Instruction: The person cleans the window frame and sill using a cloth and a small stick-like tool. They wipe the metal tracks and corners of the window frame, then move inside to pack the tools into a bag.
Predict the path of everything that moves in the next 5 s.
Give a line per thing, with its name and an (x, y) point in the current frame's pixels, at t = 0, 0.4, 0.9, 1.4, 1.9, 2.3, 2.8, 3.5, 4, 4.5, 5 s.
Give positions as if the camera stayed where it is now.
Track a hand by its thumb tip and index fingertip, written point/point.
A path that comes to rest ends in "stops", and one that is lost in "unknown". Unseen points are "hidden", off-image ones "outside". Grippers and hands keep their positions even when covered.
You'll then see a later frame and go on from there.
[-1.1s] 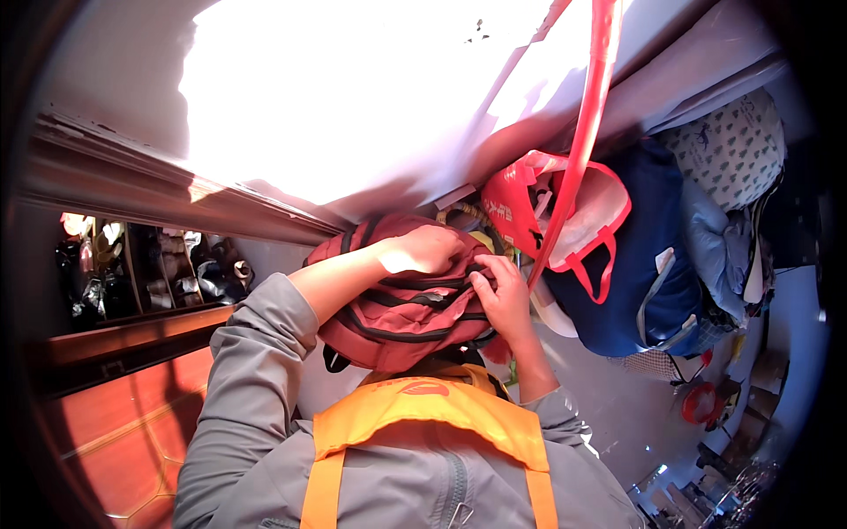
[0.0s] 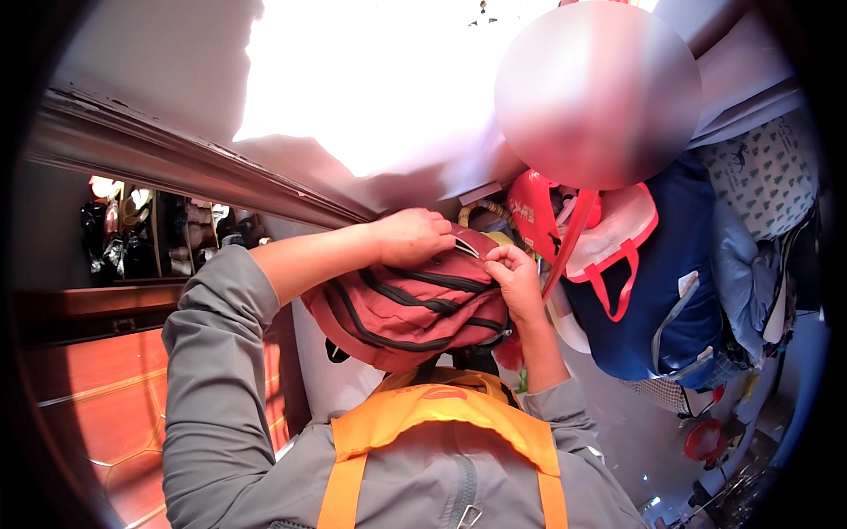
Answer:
dark red backpack: (408, 302) (406, 287) (405, 284) (404, 286) (408, 289) (397, 298) (411, 288) (399, 288) (398, 290) (396, 291) (408, 291)
teal phone: hidden hidden hidden hidden hidden hidden (395, 227) (326, 259) (355, 247) (366, 246) (373, 249)
left hand: (436, 250)/(439, 244) (455, 248)/(448, 249) (455, 243)/(451, 241) (462, 243)/(460, 242) (464, 246)/(465, 246) (441, 244)/(454, 241) (375, 191)/(396, 198) (378, 221)/(379, 220) (395, 217)/(395, 217) (400, 220)/(398, 218) (407, 223)/(404, 216)
right hand: (486, 265)/(488, 259) (473, 255)/(472, 253) (465, 255)/(463, 253) (461, 261)/(460, 258) (466, 263)/(464, 261) (475, 258)/(473, 255) (487, 237)/(491, 232) (418, 232)/(420, 227) (404, 238)/(404, 232) (406, 236)/(406, 234) (419, 234)/(417, 228)

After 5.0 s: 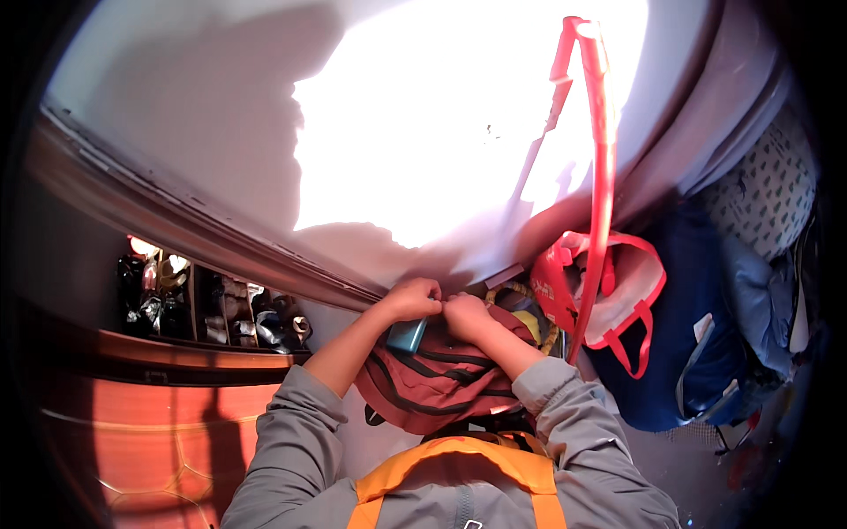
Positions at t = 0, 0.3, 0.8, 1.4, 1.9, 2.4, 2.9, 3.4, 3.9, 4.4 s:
dark red backpack: (439, 370) (470, 360) (486, 356) (438, 390) stops
teal phone: (408, 332) (407, 344) (405, 373) (401, 440) outside outside outside outside outside (361, 462)
left hand: (438, 308)/(435, 302) (462, 302)/(462, 297) (468, 296)/(471, 293) (451, 412)/(441, 405) outside outside outside outside outside (389, 456)/(391, 438)
right hand: (449, 318)/(447, 312) (474, 296)/(476, 294) (534, 329)/(538, 327) (458, 435)/(459, 416) outside outside outside outside outside outside

